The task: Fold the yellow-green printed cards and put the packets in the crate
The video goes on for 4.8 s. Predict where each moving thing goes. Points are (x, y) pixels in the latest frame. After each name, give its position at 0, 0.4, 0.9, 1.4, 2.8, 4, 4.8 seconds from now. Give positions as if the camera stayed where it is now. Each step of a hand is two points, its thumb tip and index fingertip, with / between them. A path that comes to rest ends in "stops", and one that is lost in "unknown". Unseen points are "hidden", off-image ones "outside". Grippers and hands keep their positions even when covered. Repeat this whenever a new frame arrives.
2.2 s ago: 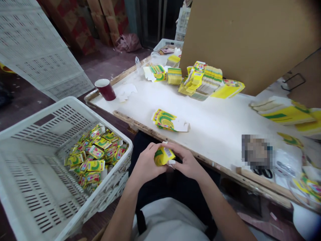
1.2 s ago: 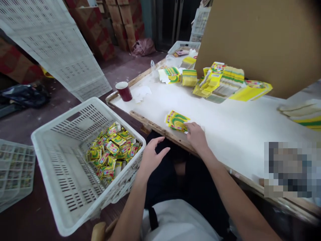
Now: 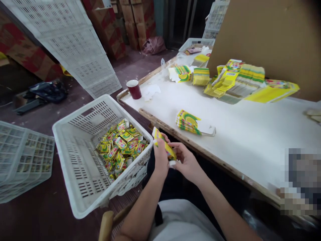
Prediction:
yellow-green printed card packet: (165, 145) (200, 142) (194, 154) (194, 161) (185, 149) (98, 138) (98, 138)
yellow-green printed card packet: hidden hidden hidden hidden hidden (162, 144) (186, 152)
left hand: (156, 137)/(166, 136) (172, 141)/(168, 132) (196, 167)/(191, 141) (191, 167)/(196, 142) (187, 159)/(185, 144) (161, 139)/(166, 132) (191, 166)/(185, 140)
right hand: (168, 162)/(169, 146) (205, 145)/(197, 139) (199, 153)/(197, 134) (193, 153)/(183, 141) (192, 157)/(194, 135) (171, 169)/(171, 151) (197, 158)/(186, 157)

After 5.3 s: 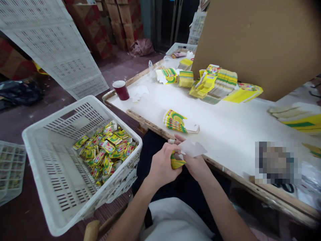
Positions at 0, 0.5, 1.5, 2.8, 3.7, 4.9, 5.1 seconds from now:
yellow-green printed card packet: (179, 158) (175, 148) (112, 134) (110, 163) stops
yellow-green printed card packet: hidden hidden (175, 120) (169, 140) (174, 154) (172, 150) (171, 151)
left hand: (180, 164)/(178, 150) (172, 158)/(170, 143) (128, 138)/(106, 131) (154, 139)/(153, 131) (175, 162)/(172, 146) stops
right hand: (179, 153)/(176, 136) (180, 154)/(174, 141) (185, 127)/(183, 119) (186, 145)/(181, 142) (172, 158)/(173, 136) (180, 155)/(173, 149) (180, 153)/(173, 151)

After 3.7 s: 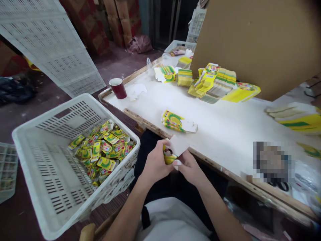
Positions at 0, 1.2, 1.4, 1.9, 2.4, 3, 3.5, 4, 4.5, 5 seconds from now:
yellow-green printed card packet: (172, 154) (170, 150) (169, 151) (165, 146) hidden hidden hidden hidden hidden hidden
yellow-green printed card packet: hidden hidden hidden hidden (174, 120) (157, 136) (150, 149) (172, 134) (174, 146) (174, 150)
left hand: (173, 162)/(170, 146) (172, 159)/(170, 144) (171, 161)/(169, 145) (164, 155)/(161, 141) (142, 142)/(136, 132) (161, 147)/(156, 134) (141, 141)/(152, 140) (157, 143)/(142, 130) (177, 160)/(166, 143) (175, 157)/(169, 141)
right hand: (170, 158)/(170, 136) (178, 156)/(171, 149) (178, 153)/(171, 151) (170, 156)/(174, 133) (182, 126)/(177, 121) (166, 148)/(170, 135) (154, 169)/(156, 151) (187, 140)/(178, 136) (186, 145)/(198, 122) (189, 147)/(177, 142)

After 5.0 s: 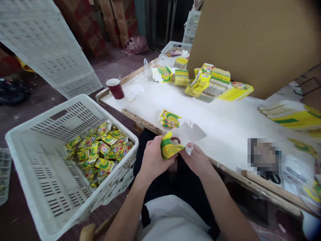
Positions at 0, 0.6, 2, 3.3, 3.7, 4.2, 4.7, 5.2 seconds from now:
left hand: (174, 154)/(167, 140) (172, 156)/(168, 143) (172, 156)/(170, 144) (172, 159)/(170, 149) (171, 159)/(171, 146) (173, 160)/(170, 148) (172, 160)/(170, 145) (172, 160)/(171, 145)
right hand: (186, 144)/(175, 140) (181, 143)/(172, 136) (180, 147)/(179, 142) (172, 153)/(174, 131) (173, 153)/(173, 132) stops

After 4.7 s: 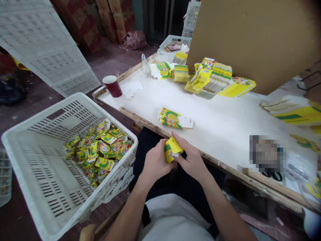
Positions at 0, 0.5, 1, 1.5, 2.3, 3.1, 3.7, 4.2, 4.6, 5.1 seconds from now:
left hand: (172, 159)/(170, 144) (172, 159)/(170, 144) (173, 162)/(170, 143) (177, 158)/(171, 134) (175, 161)/(175, 145) (169, 157)/(167, 142) (169, 155)/(167, 140) (136, 139)/(118, 127) (152, 142)/(148, 133) (163, 143)/(155, 129)
right hand: (173, 153)/(172, 132) (173, 153)/(172, 132) (176, 157)/(171, 139) (187, 143)/(178, 139) (172, 156)/(173, 133) (179, 156)/(171, 149) (173, 152)/(170, 140) (178, 125)/(174, 119) (180, 127)/(176, 119) (171, 136)/(175, 123)

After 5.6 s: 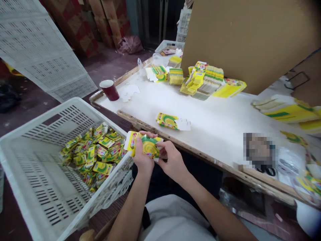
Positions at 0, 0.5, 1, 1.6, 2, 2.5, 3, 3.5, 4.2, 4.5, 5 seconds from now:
yellow-green printed card packet: (144, 145) (144, 146) (145, 147) (147, 146) (148, 147) (151, 147) (151, 147) (151, 147) (152, 147) (150, 148) (149, 149)
left hand: (140, 138)/(147, 135) (140, 136)/(147, 141) (147, 136)/(146, 138) (126, 141)/(148, 139) (135, 137)/(148, 139) (139, 136)/(149, 135) (140, 135)/(149, 136) (140, 136)/(149, 136) (141, 137)/(149, 137) (138, 137)/(150, 138) (135, 139)/(150, 140)
right hand: (160, 158)/(156, 147) (157, 160)/(150, 150) (156, 161)/(150, 154) (157, 159)/(153, 153) (157, 160)/(154, 153) (158, 159)/(155, 150) (158, 160)/(155, 151) (157, 160)/(155, 152) (157, 160)/(155, 152) (158, 162)/(156, 155) (160, 164)/(157, 155)

